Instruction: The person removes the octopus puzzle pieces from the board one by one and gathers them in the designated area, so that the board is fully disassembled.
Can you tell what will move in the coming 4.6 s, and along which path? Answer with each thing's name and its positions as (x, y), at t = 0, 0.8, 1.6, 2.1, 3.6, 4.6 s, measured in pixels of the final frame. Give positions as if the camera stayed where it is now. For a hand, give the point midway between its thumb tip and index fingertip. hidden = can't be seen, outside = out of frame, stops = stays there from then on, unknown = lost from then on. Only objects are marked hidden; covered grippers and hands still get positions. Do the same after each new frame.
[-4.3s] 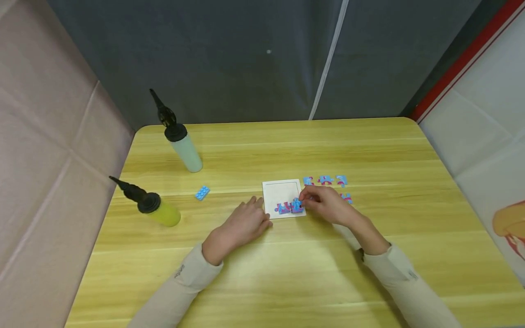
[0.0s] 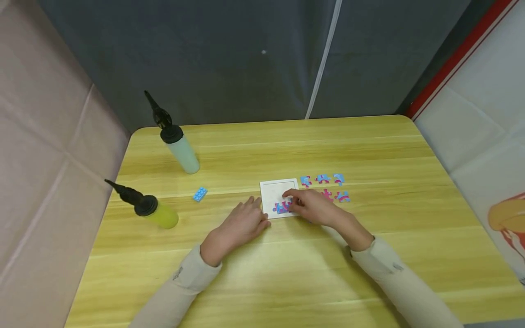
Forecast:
blue and purple edge puzzle piece: (281, 208) (283, 207) (294, 205) (299, 206) (313, 209) (326, 211)
right hand: (286, 204) (288, 206) (301, 204) (306, 204) (320, 207) (332, 208)

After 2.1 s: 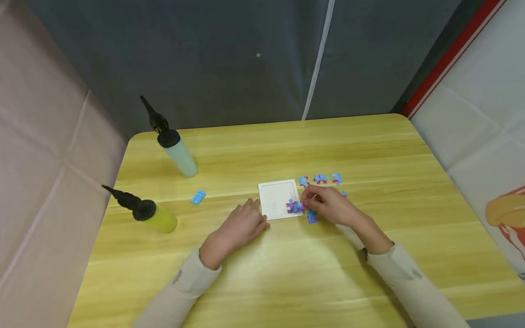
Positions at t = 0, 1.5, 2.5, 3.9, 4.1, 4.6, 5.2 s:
blue and purple edge puzzle piece: (297, 207) (311, 209) (324, 211) (330, 215) stops
right hand: (304, 204) (319, 207) (331, 208) (333, 211) (329, 209) (313, 208) (296, 207)

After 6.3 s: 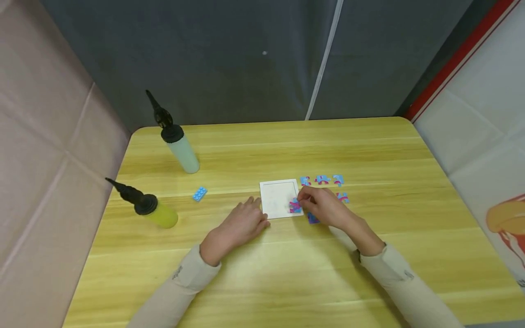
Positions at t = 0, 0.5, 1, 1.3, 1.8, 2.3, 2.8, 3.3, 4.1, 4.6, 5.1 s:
magenta and blue corner puzzle piece: (295, 206) (302, 206) (306, 207) (310, 206) (317, 207) (323, 207) (326, 208) (329, 209) (337, 209) (342, 210) (347, 212)
right hand: (300, 204) (307, 204) (311, 205) (315, 205) (323, 205) (329, 206) (332, 207) (336, 206) (345, 206) (349, 207) (353, 208)

